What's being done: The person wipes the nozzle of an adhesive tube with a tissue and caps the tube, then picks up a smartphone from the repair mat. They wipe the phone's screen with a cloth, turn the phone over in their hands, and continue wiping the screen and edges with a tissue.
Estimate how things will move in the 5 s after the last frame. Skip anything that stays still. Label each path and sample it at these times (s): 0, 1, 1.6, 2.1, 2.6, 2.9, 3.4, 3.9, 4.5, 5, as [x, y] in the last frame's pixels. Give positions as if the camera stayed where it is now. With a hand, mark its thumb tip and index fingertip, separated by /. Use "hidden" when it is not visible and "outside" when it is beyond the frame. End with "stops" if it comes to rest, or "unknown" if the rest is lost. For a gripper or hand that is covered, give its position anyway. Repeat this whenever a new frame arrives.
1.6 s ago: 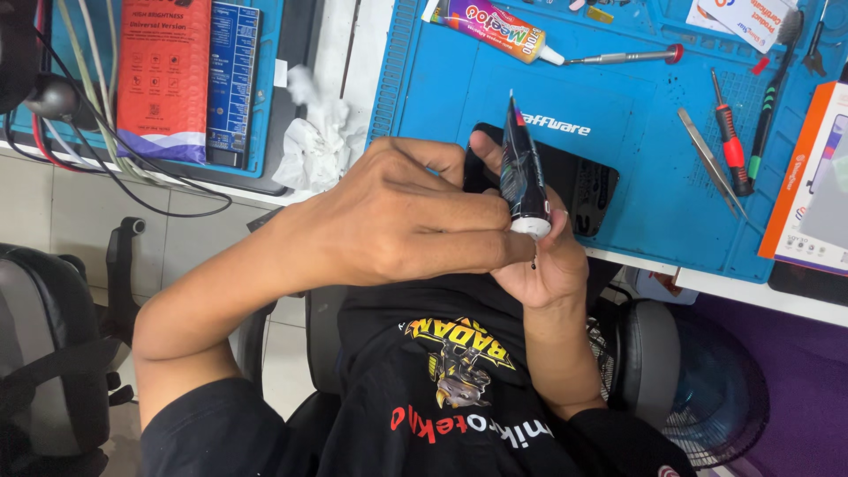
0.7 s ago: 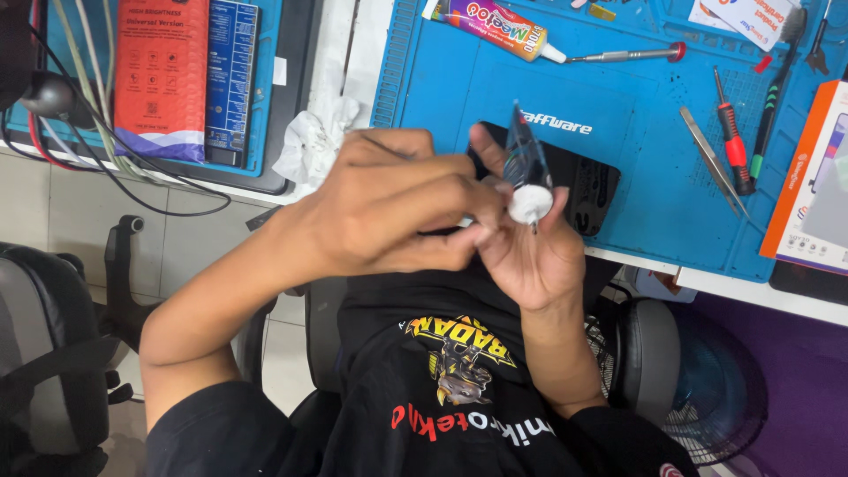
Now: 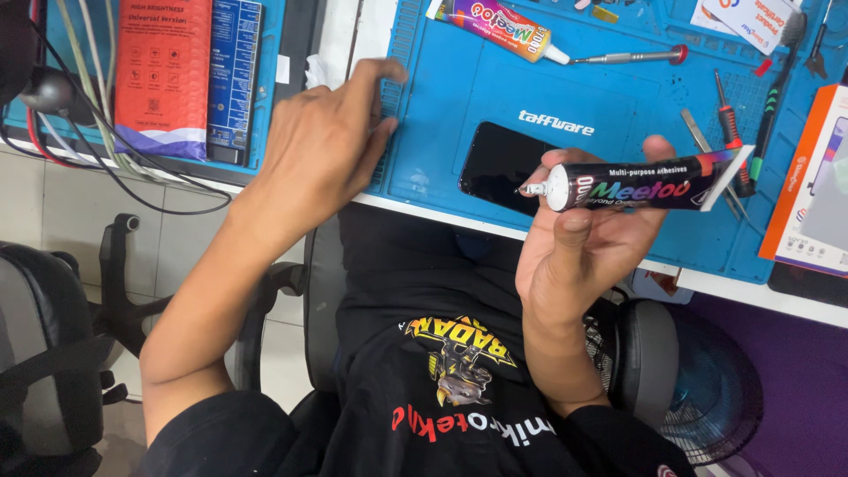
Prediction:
black adhesive tube: [636, 184] [636, 167] [621, 175] [615, 178] [641, 192] [611, 181] [632, 183] [650, 179] [610, 194] [590, 189]
small white tube cap: hidden hidden hidden [384, 136] [312, 48] [311, 86] [368, 138] [382, 139] [429, 168] [330, 126]
left hand: [412, 127]/[377, 133] [491, 225]/[459, 148] [508, 232]/[446, 101] [501, 253]/[450, 51] [396, 146]/outside [106, 224]/[336, 24] [198, 323]/[411, 90] [255, 330]/[416, 97] [387, 387]/[460, 120] [269, 360]/[342, 71]
right hand: [574, 218]/[645, 147] [567, 191]/[644, 132] [564, 229]/[608, 128] [560, 251]/[604, 120] [616, 263]/[605, 100] [562, 241]/[607, 101] [544, 226]/[654, 104] [565, 203]/[671, 104] [489, 178]/[608, 134] [486, 203]/[585, 135]

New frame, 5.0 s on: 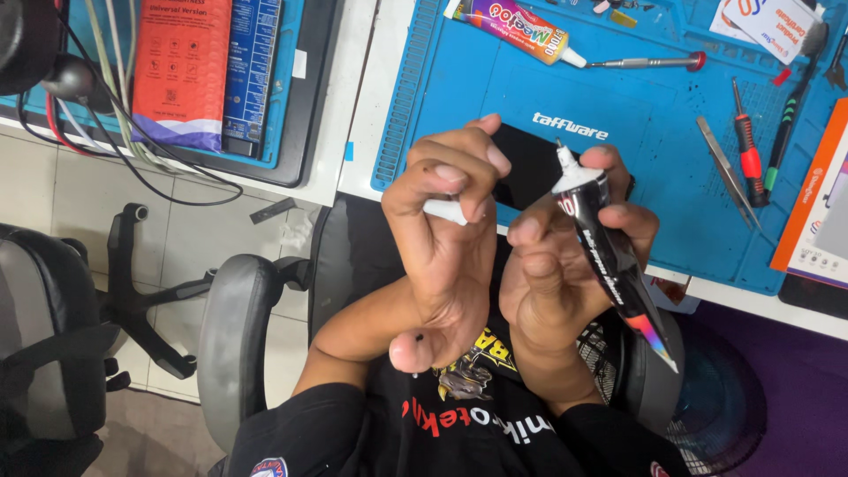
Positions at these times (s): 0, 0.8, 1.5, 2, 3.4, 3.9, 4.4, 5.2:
black adhesive tube: [607, 252] [576, 259] [554, 280] [567, 272] [519, 283] [525, 285] [521, 278] [508, 246]
small white tube cap: [445, 211] [474, 236] [424, 218] [466, 253] [407, 229] [407, 226] [402, 222] [383, 204]
left hand: [392, 357]/[460, 180] [431, 382]/[497, 209] [350, 349]/[437, 194] [420, 390]/[486, 232] [330, 340]/[432, 208] [325, 339]/[438, 209] [321, 328]/[434, 211] [332, 335]/[413, 199]
right hand: [532, 254]/[605, 212] [513, 235]/[568, 222] [506, 305]/[555, 239] [503, 260]/[567, 232] [502, 309]/[520, 263] [508, 311]/[525, 264] [502, 307]/[514, 254] [499, 264]/[488, 213]

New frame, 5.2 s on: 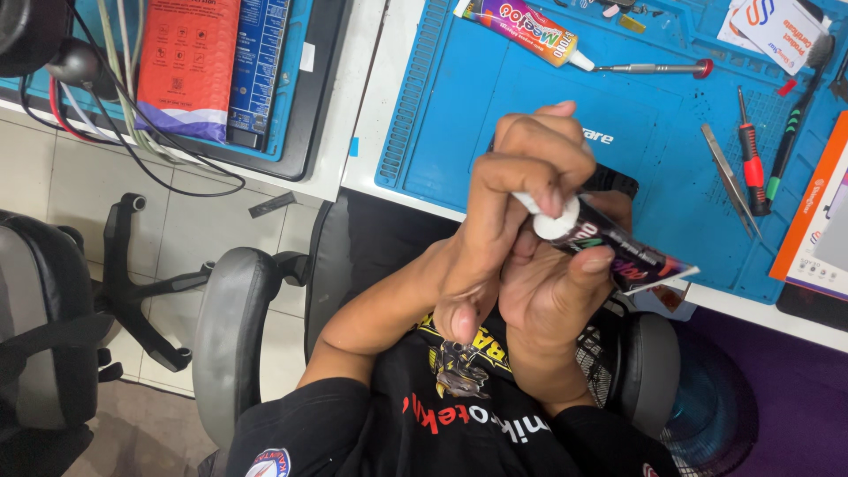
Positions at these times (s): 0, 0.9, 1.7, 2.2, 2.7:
black adhesive tube: [610, 246] [520, 205] [685, 207] hidden hidden
small white tube cap: [527, 201] [408, 143] [549, 160] hidden hidden
left hand: [473, 331]/[552, 197] [336, 133]/outside [460, 141]/[448, 117] [307, 127]/[312, 124] [123, 183]/[128, 191]
right hand: [609, 265]/[581, 213] [436, 206]/[490, 150] [612, 195]/[632, 144] unknown

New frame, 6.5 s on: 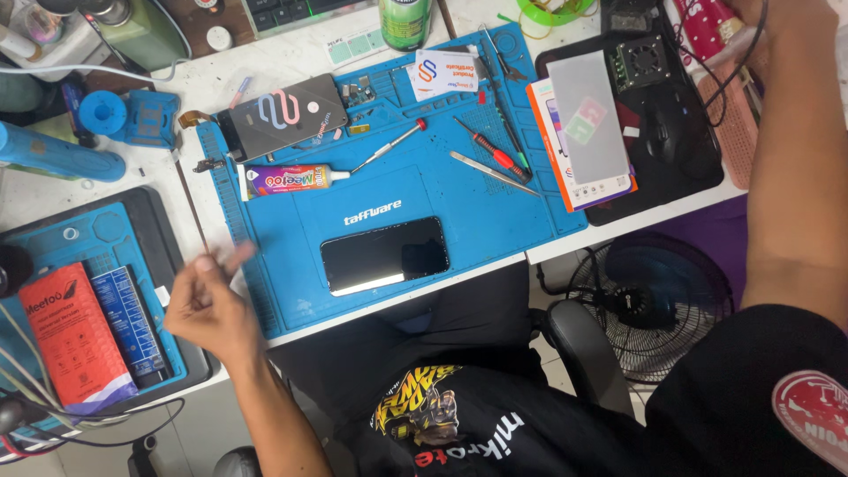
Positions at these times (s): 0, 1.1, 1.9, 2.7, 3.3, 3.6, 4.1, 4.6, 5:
purple and orange adhesive tube: [289, 179] [289, 179] [289, 179] [289, 179] [290, 180] [295, 178] [280, 200] stops
left hand: [206, 258]/[218, 256] [207, 249]/[209, 241] [189, 265]/[227, 274] [185, 260]/[217, 275] [179, 257]/[206, 279] [187, 253]/[181, 273] [351, 305]/[294, 230] [339, 306]/[288, 215] [341, 305]/[293, 209]

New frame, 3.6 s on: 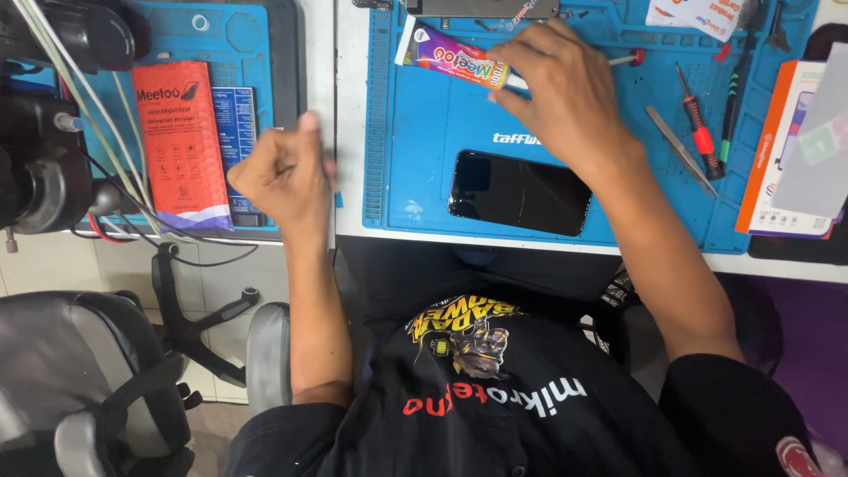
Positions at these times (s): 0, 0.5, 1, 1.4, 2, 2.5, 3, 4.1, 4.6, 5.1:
black smartphone: [519, 193] [519, 193] [519, 193] [522, 193] [464, 186] [364, 190] [454, 190] [551, 271] [569, 178] [554, 195]
purple and orange adhesive tube: [457, 58] [441, 79] stops
small green and black fan lamp: outside outside outside outside outside outside outside [756, 247] [777, 124] [753, 145]
left hand: [317, 101]/[304, 121] [455, 226]/[443, 124] [437, 220]/[437, 101] [439, 220]/[443, 97] [395, 231]/[393, 107] [313, 177]/[323, 104] [412, 160]/[444, 94] [496, 231]/[584, 150] [508, 131]/[604, 78] [488, 145]/[601, 93]
right hand: [494, 98]/[500, 59] [553, 89]/[564, 78] [579, 250]/[665, 147] [565, 241]/[651, 134] [493, 286]/[642, 224] [568, 212]/[580, 202] outside [717, 284]/outside [734, 191]/outside [707, 208]/outside

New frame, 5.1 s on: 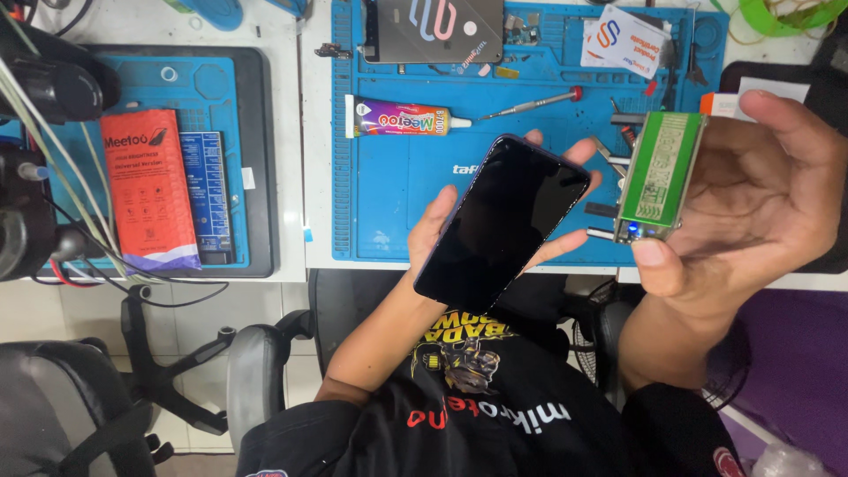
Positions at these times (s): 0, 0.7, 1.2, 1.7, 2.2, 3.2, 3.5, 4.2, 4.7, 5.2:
black smartphone: [502, 223] [500, 212] [501, 207] [504, 203] [502, 203] [475, 197] [472, 176] [482, 205] [462, 178] [469, 201]
small green and black fan lamp: [661, 175] [650, 153] [651, 148] [648, 147] [647, 137] [528, 167] [494, 265] [562, 137] [502, 277] [532, 154]
left hand: [440, 180]/[541, 131] [441, 175]/[528, 112] [443, 166]/[528, 107] [451, 163]/[529, 106] [448, 166]/[527, 105] [440, 159]/[501, 100] [412, 146]/[474, 86] [439, 160]/[519, 144] [391, 139]/[468, 72] [418, 150]/[497, 109]
right hand: [634, 230]/[757, 105] [629, 215]/[752, 89] [629, 206]/[762, 84] [625, 209]/[783, 81] [625, 200]/[778, 82] [530, 225]/[637, 76] [496, 303]/[546, 178] [548, 196]/[682, 47] [498, 310]/[547, 202] [517, 218]/[640, 71]

